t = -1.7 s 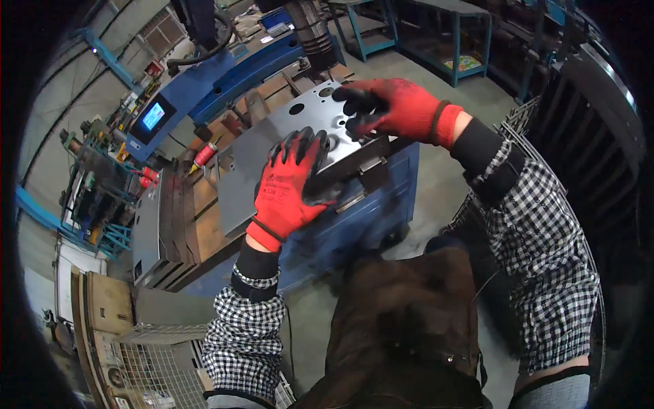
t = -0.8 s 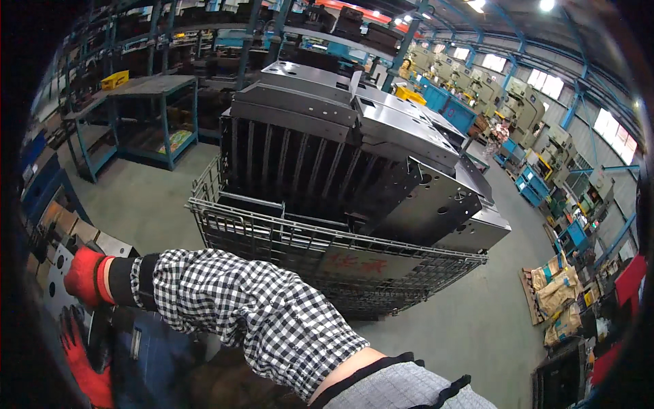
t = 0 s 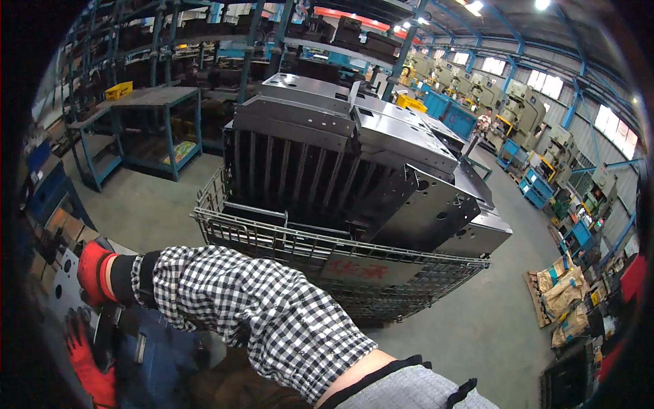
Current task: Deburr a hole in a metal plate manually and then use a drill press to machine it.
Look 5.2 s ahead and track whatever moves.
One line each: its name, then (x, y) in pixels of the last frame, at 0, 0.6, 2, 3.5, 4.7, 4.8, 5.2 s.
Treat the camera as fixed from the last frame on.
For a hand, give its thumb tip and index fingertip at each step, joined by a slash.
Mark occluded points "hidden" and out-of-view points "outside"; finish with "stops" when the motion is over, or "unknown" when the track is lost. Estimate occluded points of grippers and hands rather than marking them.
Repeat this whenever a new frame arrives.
gray metal plate with holes: (63, 301) (64, 310) (63, 312) (70, 345) stops
left hand: (114, 352)/(75, 314) (117, 356)/(74, 315) (109, 351)/(74, 312) (122, 340)/(87, 303) stops
right hand: (97, 294)/(97, 284) (101, 295)/(100, 284) (96, 293)/(95, 283) (104, 286)/(116, 264) (107, 284)/(103, 269) (104, 282)/(102, 267) (101, 282)/(109, 265)

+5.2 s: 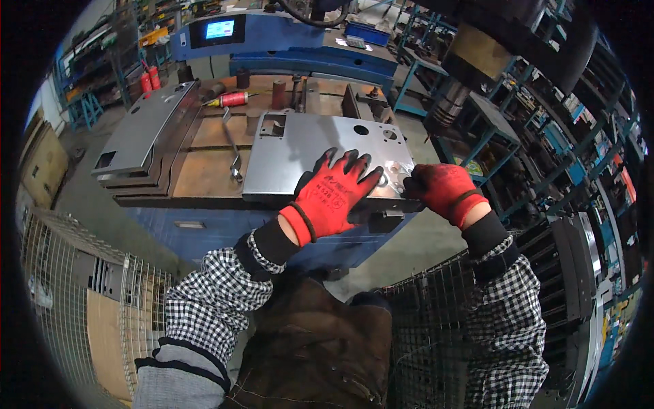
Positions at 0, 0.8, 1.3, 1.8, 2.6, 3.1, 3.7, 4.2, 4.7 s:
gray metal plate with holes: (319, 154) (331, 157) (331, 157) (331, 157) (331, 157) (331, 157) (331, 157) (332, 160) (354, 196)
blue cabinet drawer: (190, 224) (190, 224) (190, 224) (196, 228) (186, 256) (198, 237) (192, 195) stops
left hand: (361, 215)/(376, 169) (298, 267)/(298, 240) (185, 229)/(191, 224) (192, 228)/(195, 229) (199, 277)/(204, 269) (197, 256)/(196, 249) (198, 224)/(207, 220) (249, 150)/(258, 141) (226, 170)/(245, 154)
right hand: (404, 182)/(417, 183) (365, 232)/(366, 206) (220, 239)/(220, 220) (229, 223)/(230, 206) (187, 238)/(186, 223) (321, 293)/(320, 276) (470, 232)/(468, 217) (400, 164)/(396, 166) (444, 205)/(425, 193)

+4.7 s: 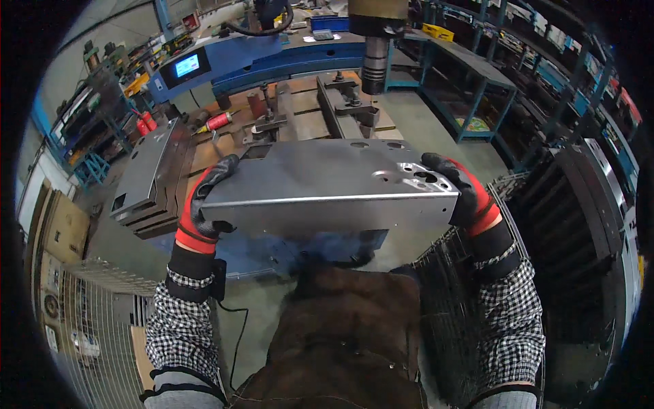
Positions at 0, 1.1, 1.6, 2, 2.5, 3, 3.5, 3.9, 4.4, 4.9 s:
gray metal plate with holes: (329, 182) (131, 211) (122, 145) (146, 148) (156, 155) (156, 157) (159, 157) (143, 150) stops
left hand: (213, 188)/(227, 170) (115, 281)/(101, 258) (105, 201)/(108, 170) (137, 193)/(143, 171) (137, 200)/(146, 172) (129, 183)/(122, 178) (128, 182)/(126, 182) (112, 206)/(105, 196) (316, 256)/(325, 248) (349, 257)/(356, 252)
right hand: (435, 169)/(414, 161) (225, 139)/(228, 136) (163, 74)/(158, 84) (182, 96)/(180, 106) (189, 114)/(200, 107) (178, 135)/(181, 136) (186, 135)/(187, 138) (183, 164)/(192, 150) (439, 266)/(452, 244) (583, 358)/(604, 340)

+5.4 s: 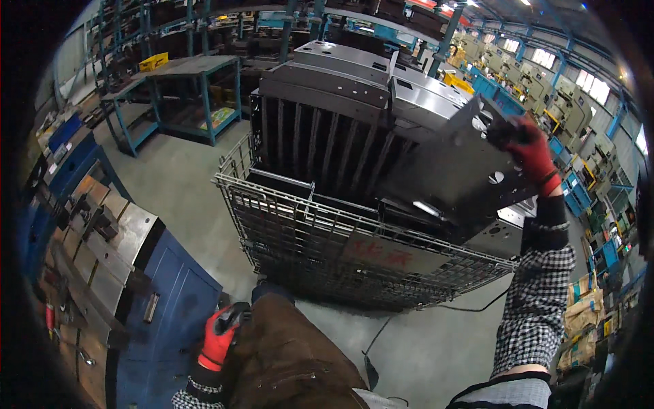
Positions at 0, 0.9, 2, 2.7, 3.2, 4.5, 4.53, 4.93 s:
gray metal plate with holes: (462, 169) (205, 247) (198, 309) (226, 318) (209, 336) (191, 329) (190, 329) (156, 301)
left hand: (237, 320)/(238, 307) (180, 308)/(186, 286) (194, 373)/(179, 366) (211, 319)/(225, 304) (211, 328)/(218, 312) (123, 376)/(134, 351) (113, 371)/(126, 347) (97, 378)/(79, 348)
right hand: (502, 144)/(502, 119) (292, 164)/(295, 172) (252, 250)/(247, 229) (310, 313)/(309, 283) (292, 285)/(266, 264) (210, 248)/(210, 233) (211, 247)/(210, 232) (200, 224)/(197, 213)

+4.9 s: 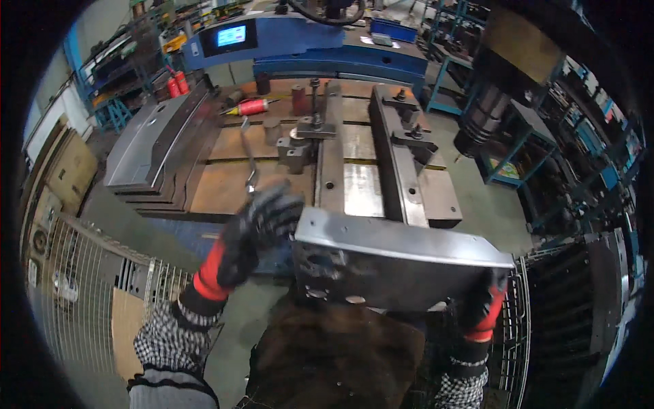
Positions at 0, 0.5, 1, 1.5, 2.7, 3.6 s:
gray metal plate with holes: (393, 264) (370, 250) (348, 245) (356, 241) (374, 240) (355, 240)
drill head on articulated arm: (519, 46) (519, 46) (519, 46) (519, 46) (519, 46) (518, 68)
left hand: (260, 226)/(274, 181) (285, 247)/(272, 213) (262, 249)/(252, 218) (360, 257)/(371, 207) (376, 251)/(373, 210) (379, 250)/(379, 210)
right hand: (484, 273)/(486, 259) (443, 247)/(451, 228) (414, 254)/(431, 236) (410, 246)/(422, 227) (440, 230)/(447, 207) unknown

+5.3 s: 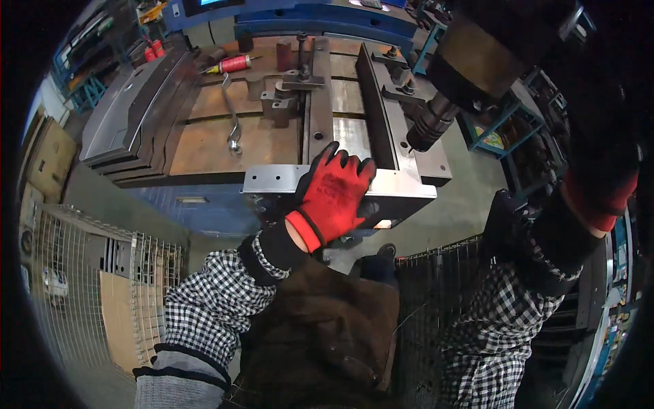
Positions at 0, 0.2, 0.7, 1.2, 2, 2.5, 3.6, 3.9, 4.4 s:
drill head on articulated arm: (478, 59) (473, 72) (461, 93) (457, 92) (450, 100) stops

